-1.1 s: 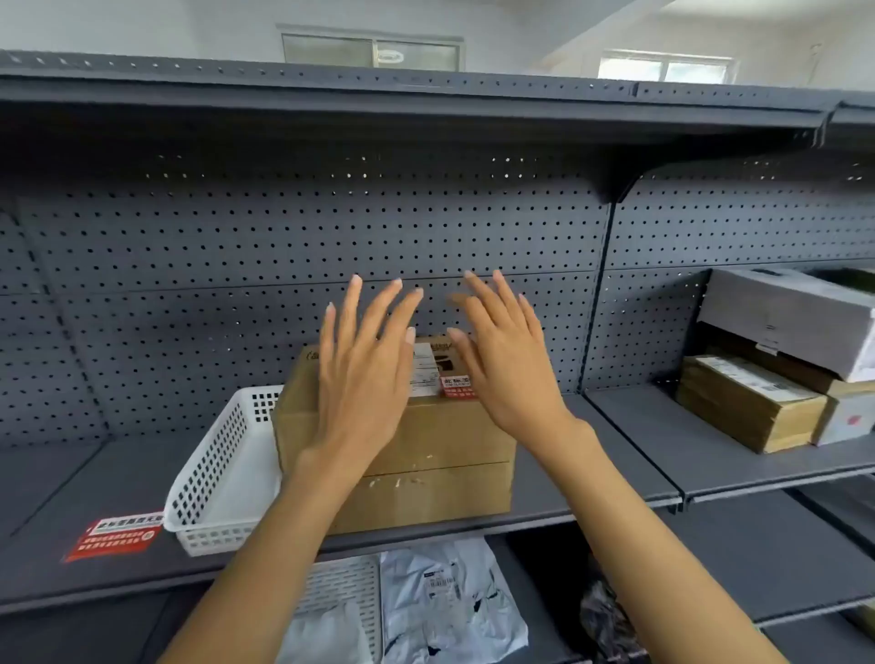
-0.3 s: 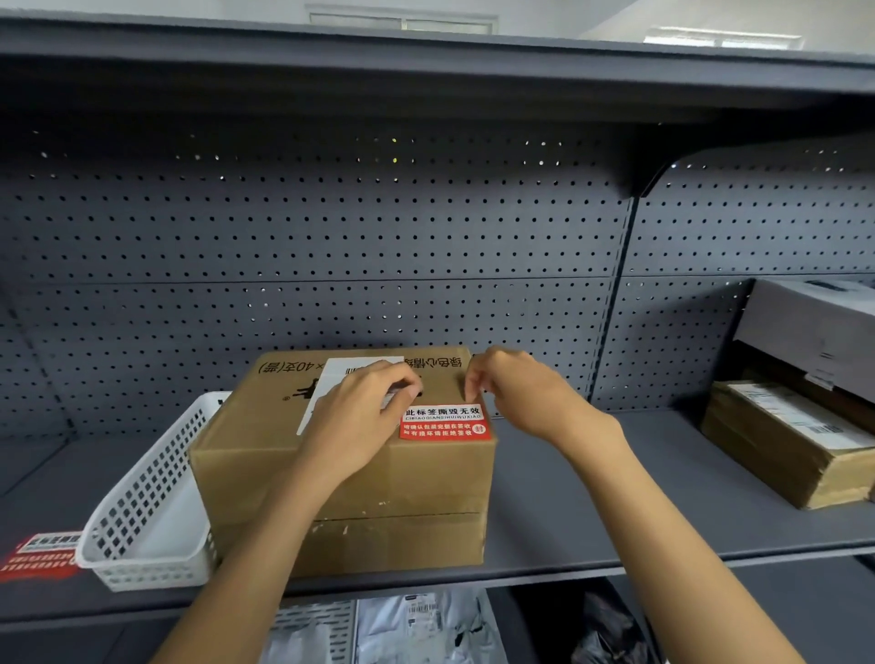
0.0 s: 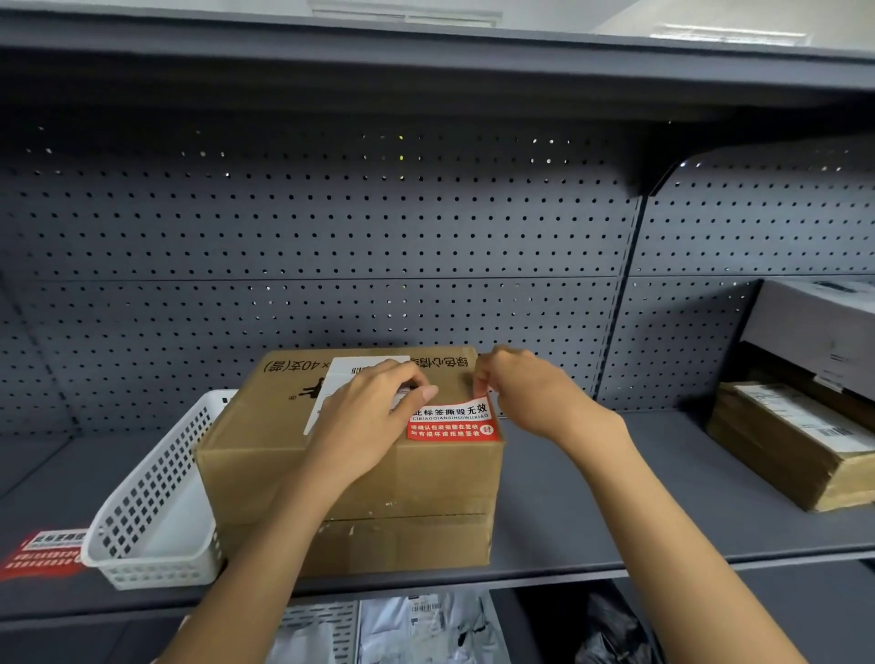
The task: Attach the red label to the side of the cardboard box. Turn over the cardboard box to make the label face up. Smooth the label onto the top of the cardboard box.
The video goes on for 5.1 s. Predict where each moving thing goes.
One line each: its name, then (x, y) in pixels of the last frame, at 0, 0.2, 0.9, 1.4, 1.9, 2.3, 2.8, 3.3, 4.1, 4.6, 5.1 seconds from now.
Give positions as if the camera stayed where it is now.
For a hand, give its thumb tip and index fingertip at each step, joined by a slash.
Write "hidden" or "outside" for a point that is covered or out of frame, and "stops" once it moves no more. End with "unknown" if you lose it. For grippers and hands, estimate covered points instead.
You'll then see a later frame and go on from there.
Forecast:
large brown cardboard box: (355, 459) (355, 459) (355, 459) (363, 457) (364, 464) (395, 440) (397, 428) (386, 431) (390, 432) (388, 428) (386, 417)
red and white label: (453, 422) (453, 421) (443, 414) (414, 532) (417, 486) (413, 391) (386, 427) (389, 416) (384, 418) (388, 412) (387, 388)
left hand: (432, 383)/(426, 393) (437, 382)/(426, 391) (370, 331)/(402, 357) (252, 437)/(264, 408) (274, 429)/(228, 365) (291, 373)/(288, 332) (290, 373)/(298, 325) (332, 363)/(304, 321) (349, 378)/(304, 326) (345, 375)/(308, 323) (344, 401)/(340, 356)
right hand: (505, 381)/(479, 390) (484, 376)/(485, 392) (472, 379)/(481, 383) (447, 487)/(441, 494) (447, 450)/(442, 458) (444, 359)/(441, 379) (402, 380)/(409, 397) (409, 366)/(421, 388) (363, 382)/(404, 342) (432, 371)/(437, 336) (403, 390)/(430, 340)

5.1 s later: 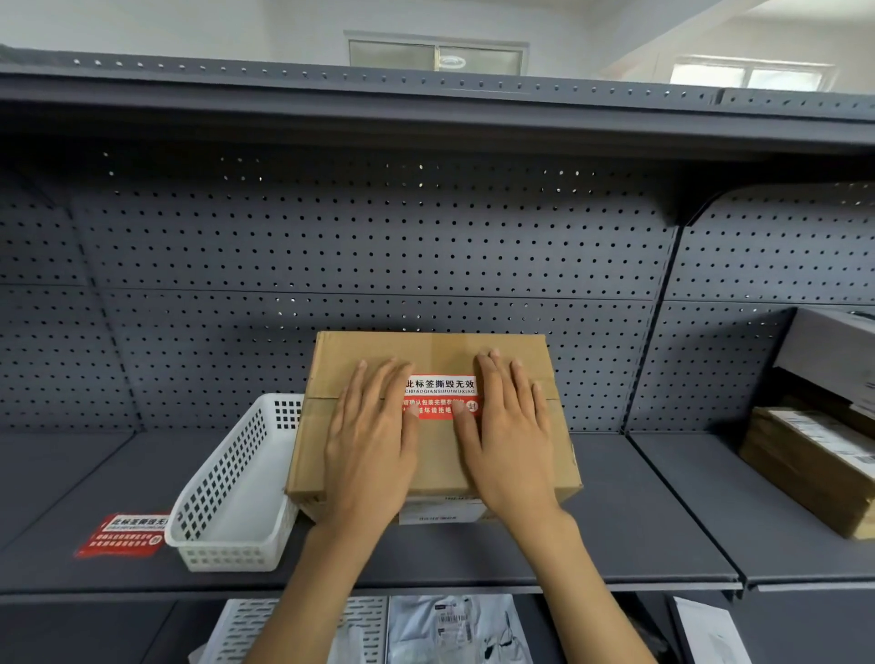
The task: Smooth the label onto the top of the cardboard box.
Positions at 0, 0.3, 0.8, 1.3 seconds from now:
red and white label: (440, 397) (439, 399) (441, 399) (437, 380)
left hand: (408, 406)/(403, 366) (395, 408)/(398, 364) (433, 407)/(406, 367) (435, 379)/(407, 350)
right hand: (463, 399)/(484, 354) (485, 397)/(490, 357) (466, 402)/(490, 356) (458, 375)/(478, 341)

